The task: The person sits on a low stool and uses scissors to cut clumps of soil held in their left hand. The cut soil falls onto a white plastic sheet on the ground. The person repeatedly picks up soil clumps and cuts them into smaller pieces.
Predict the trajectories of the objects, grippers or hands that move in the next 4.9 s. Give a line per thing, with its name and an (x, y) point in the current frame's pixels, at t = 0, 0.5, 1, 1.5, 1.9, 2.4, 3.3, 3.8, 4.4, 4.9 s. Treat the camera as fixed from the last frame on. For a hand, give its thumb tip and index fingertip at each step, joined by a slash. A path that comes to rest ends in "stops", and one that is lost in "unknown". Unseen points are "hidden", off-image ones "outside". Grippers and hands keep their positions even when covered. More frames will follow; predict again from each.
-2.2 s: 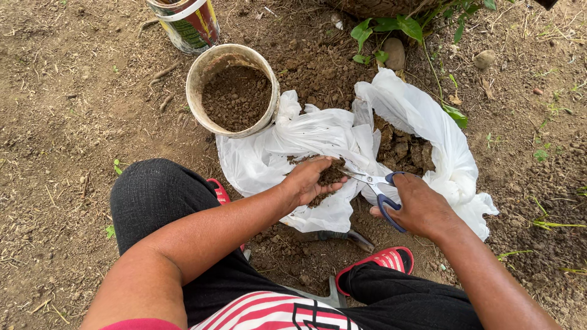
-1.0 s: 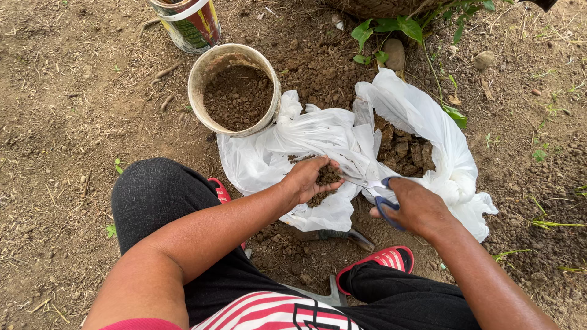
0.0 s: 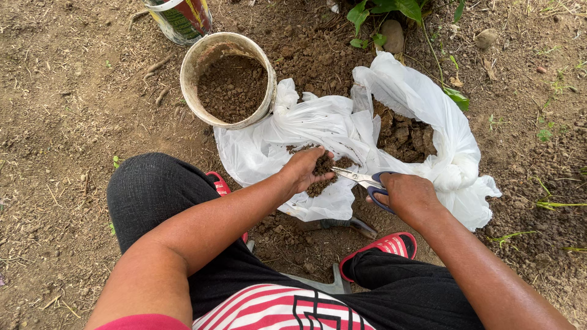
blue-handled scissors: (369, 182) (363, 177) (353, 187) (342, 179) (341, 179) (345, 175) (340, 176) (341, 177) (341, 179) (355, 151)
white plastic sheet: (293, 148) (293, 148) (293, 148) (302, 147) (300, 153) (298, 160) (295, 159) (292, 158) (300, 164) (293, 153)
left hand: (321, 148)/(330, 155) (318, 136)/(304, 132) (299, 149)/(277, 115) (291, 151)/(282, 128) (285, 161)/(284, 149) (304, 176)/(301, 170) (249, 111)/(252, 113) (302, 118)/(278, 107) (284, 169)/(283, 164) (284, 151)/(290, 147)
right hand: (367, 199)/(387, 189) (355, 192)/(378, 182) (341, 191)/(369, 190) (330, 186)/(347, 185) (329, 192)/(340, 185) (335, 189)/(345, 182) (335, 189)/(344, 184) (334, 188)/(343, 181) (330, 191)/(340, 183) (343, 165)/(347, 157)

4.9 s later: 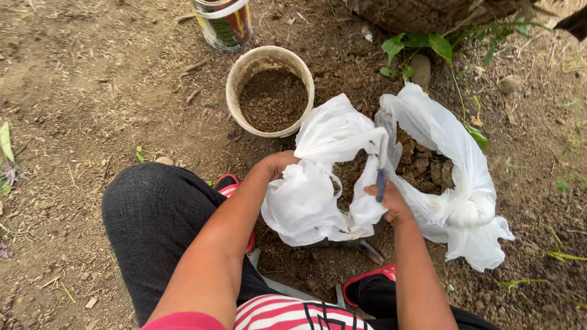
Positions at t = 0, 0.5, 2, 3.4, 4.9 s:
blue-handled scissors: (381, 176) (341, 102) (307, 113) (386, 195) (376, 211)
white plastic sheet: (323, 172) (265, 103) (232, 39) (322, 191) (321, 190)
left hand: (311, 168)/(316, 164) (241, 60)/(256, 66) (253, 11)/(225, 2) (302, 170)/(300, 158) (329, 204)/(346, 183)
right hand: (366, 189)/(371, 181) (323, 106)/(322, 109) (295, 117)/(308, 125) (372, 201)/(388, 205) (371, 223)/(390, 223)

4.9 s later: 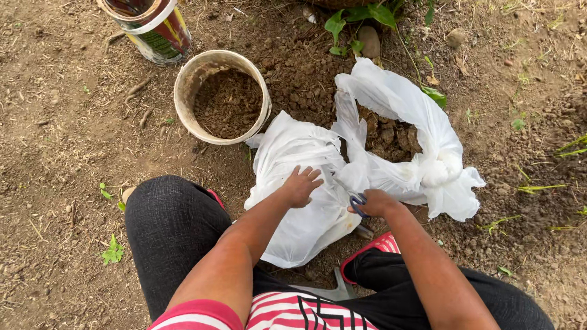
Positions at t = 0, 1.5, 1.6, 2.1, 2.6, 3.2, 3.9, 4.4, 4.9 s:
blue-handled scissors: (353, 196) (438, 160) (439, 161) (441, 158) (398, 164) (377, 155) (393, 176) (386, 181) (382, 188)
large flat soil clump: hidden hidden hidden (374, 126) (325, 152) (338, 187) (322, 185) (318, 184) (315, 192)
left hand: (308, 200)/(319, 176) (377, 122)/(371, 108) (379, 115)/(371, 108) (351, 114)/(355, 106) (292, 133)/(300, 125) (332, 179)/(330, 179) (323, 185)/(319, 179) (321, 183)/(314, 176) (316, 192)/(309, 182)
right hand: (351, 208)/(369, 204) (430, 182)/(451, 160) (430, 183)/(452, 163) (432, 178)/(447, 170) (394, 177)/(393, 177) (365, 168)/(374, 158) (392, 205)/(402, 178) (386, 209)/(395, 190) (382, 204)/(389, 193)

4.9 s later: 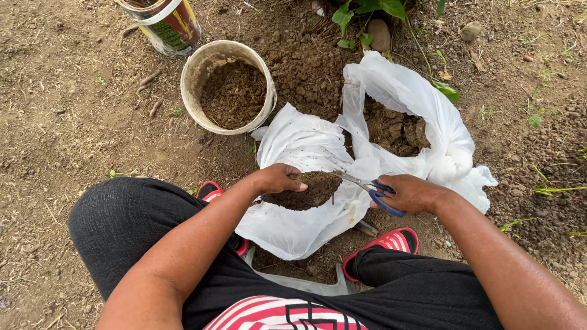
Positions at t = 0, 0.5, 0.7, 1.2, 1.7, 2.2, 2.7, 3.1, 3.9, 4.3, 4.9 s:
blue-handled scissors: (373, 188) (368, 196) (365, 195) (367, 198) (369, 194) (367, 197) (364, 197) (364, 195) (359, 196) (363, 195) (361, 199)
large flat soil clump: (305, 190) (301, 200) (299, 201) (302, 200) (298, 191) (300, 192) (300, 196) stops
right hand: (372, 205)/(381, 194) (372, 212)/(380, 206) (370, 210)/(377, 205) (374, 209)/(379, 203) (369, 216)/(381, 200) (367, 217)/(370, 202) (359, 209)/(370, 208) (360, 209)/(373, 207) (357, 221)/(372, 197) (362, 212)/(378, 198) (357, 214)/(367, 211)

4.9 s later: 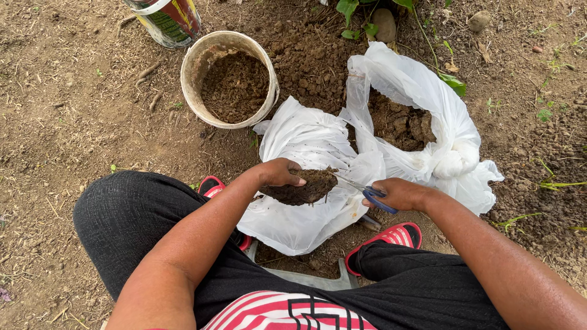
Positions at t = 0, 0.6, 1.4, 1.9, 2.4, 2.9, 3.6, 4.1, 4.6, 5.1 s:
blue-handled scissors: (366, 191) (370, 189) (366, 188) (368, 189) (368, 195) (370, 186) (361, 163) (361, 168) (393, 184) (387, 167)
large flat soil clump: (301, 186) (308, 189) (304, 192) (301, 192) (305, 189) (302, 188) (317, 187) (314, 190) (312, 182) (316, 172)
left hand: (304, 185)/(298, 170) (311, 183)/(305, 171) (313, 180)/(310, 176) (311, 183)/(306, 175) (315, 188)/(313, 172) (312, 181)/(307, 167) (323, 172)/(321, 171) (323, 176)/(324, 176) (319, 165)/(319, 168) (319, 152)/(321, 161)
right hand: (362, 205)/(372, 202) (364, 196)/(373, 207) (360, 200)/(376, 201) (362, 203)/(376, 203) (362, 211)/(378, 205) (365, 201)/(382, 202) (352, 180)/(356, 174) (358, 190)/(361, 182) (397, 204)/(395, 196) (375, 186)/(383, 180)

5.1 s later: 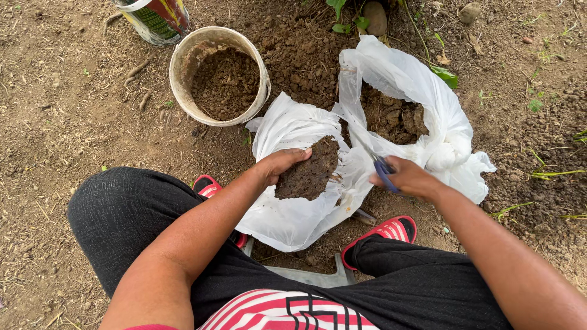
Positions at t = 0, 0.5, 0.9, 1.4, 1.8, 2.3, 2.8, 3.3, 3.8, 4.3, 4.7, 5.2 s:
blue-handled scissors: (379, 162) (353, 154) (354, 154) (352, 153) (355, 152) (390, 181) (381, 180) (365, 181) stops
large flat soil clump: (308, 170) (313, 167) (313, 166) (315, 167) (318, 170) (312, 177) (307, 173) (304, 175) (298, 178) stops
left hand: (311, 150)/(314, 158) (312, 144)/(323, 156) (310, 143)/(322, 156) (315, 146)/(323, 155) (318, 148)/(326, 156) (320, 160)/(318, 162) (313, 166)/(307, 154) (311, 171)/(309, 154) (306, 174)/(303, 159) stops
right hand: (367, 182)/(375, 175) (346, 172)/(352, 166) (348, 170)/(349, 165) (344, 168)/(346, 168) (347, 169)/(350, 170) (394, 200)/(399, 199) (377, 197)/(385, 196) (359, 202)/(375, 196) (354, 195)/(367, 196) (353, 203)/(369, 193) (350, 203)/(367, 190) (355, 196)/(372, 196)

